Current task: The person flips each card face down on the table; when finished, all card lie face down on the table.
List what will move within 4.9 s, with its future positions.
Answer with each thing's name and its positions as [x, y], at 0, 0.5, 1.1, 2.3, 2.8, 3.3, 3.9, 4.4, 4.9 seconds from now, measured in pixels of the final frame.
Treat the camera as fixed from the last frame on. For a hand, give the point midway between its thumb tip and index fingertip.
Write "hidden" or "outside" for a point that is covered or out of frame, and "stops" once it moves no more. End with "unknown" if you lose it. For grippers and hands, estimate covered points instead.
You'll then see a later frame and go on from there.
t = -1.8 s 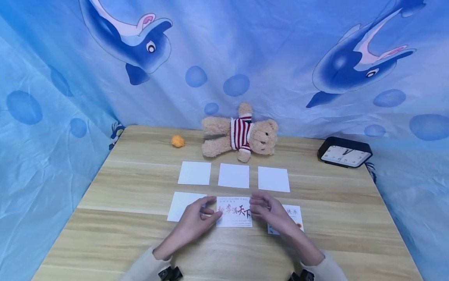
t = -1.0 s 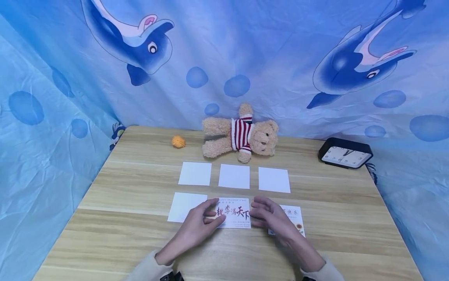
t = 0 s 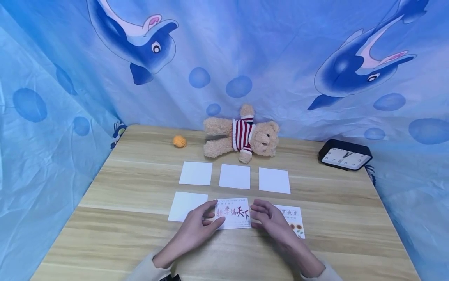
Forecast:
right hand: [249, 209] [248, 209] [245, 209] [226, 210] [228, 209] [239, 203] [245, 205] [245, 210] [244, 209]

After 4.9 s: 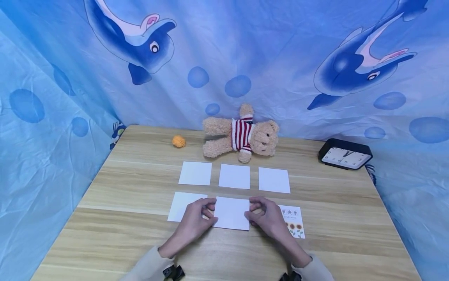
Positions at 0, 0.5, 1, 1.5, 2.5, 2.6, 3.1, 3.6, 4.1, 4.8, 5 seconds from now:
white card with sunflowers: [286, 221] [286, 221] [286, 221] [286, 221] [286, 221] [288, 221] [287, 221] [286, 219] [283, 215] [275, 217] [273, 213]
left hand: [212, 213] [210, 211] [220, 214] [245, 219] [270, 222] [271, 223] [272, 226] [276, 227] [277, 219] [274, 214] [269, 214]
right hand: [243, 209] [245, 208] [254, 209] [277, 212] [304, 219] [303, 219] [305, 218] [305, 210] [291, 212] [275, 210] [275, 211]

